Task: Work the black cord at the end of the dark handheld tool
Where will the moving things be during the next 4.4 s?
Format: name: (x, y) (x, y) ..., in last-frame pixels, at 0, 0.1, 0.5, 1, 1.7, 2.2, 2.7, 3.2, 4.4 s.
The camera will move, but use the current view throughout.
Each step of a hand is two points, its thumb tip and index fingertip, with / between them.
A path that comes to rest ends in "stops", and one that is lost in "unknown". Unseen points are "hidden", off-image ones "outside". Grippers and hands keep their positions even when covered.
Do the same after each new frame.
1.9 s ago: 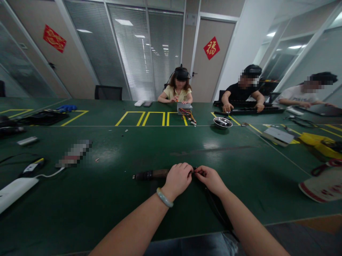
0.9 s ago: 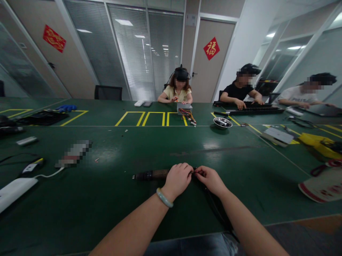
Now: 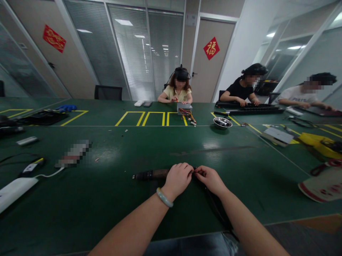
dark electric screwdriver with black cord: (165, 174) (165, 174) (165, 173) (165, 173) (166, 173) (165, 173) (165, 174) (164, 175) (219, 160)
right hand: (197, 175)/(195, 173) (197, 175)/(195, 173) (197, 174)/(195, 173) (196, 174)/(195, 173) (196, 174)/(195, 173) (196, 174)/(195, 174) (196, 174)/(195, 173) (196, 173)/(195, 173) (240, 164)/(241, 167)

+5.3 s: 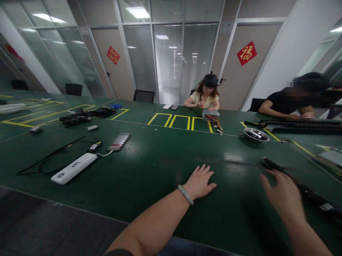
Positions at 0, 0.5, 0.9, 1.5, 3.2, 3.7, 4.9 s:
dark electric screwdriver with black cord: (302, 189) (302, 189) (302, 189) (302, 189) (252, 172) (193, 173) (193, 171)
left hand: (217, 185)/(215, 172) (207, 185)/(214, 175) (208, 186)/(214, 175) (208, 186)/(215, 175) (217, 187)/(219, 169) (216, 176)/(216, 165) (214, 180)/(216, 177)

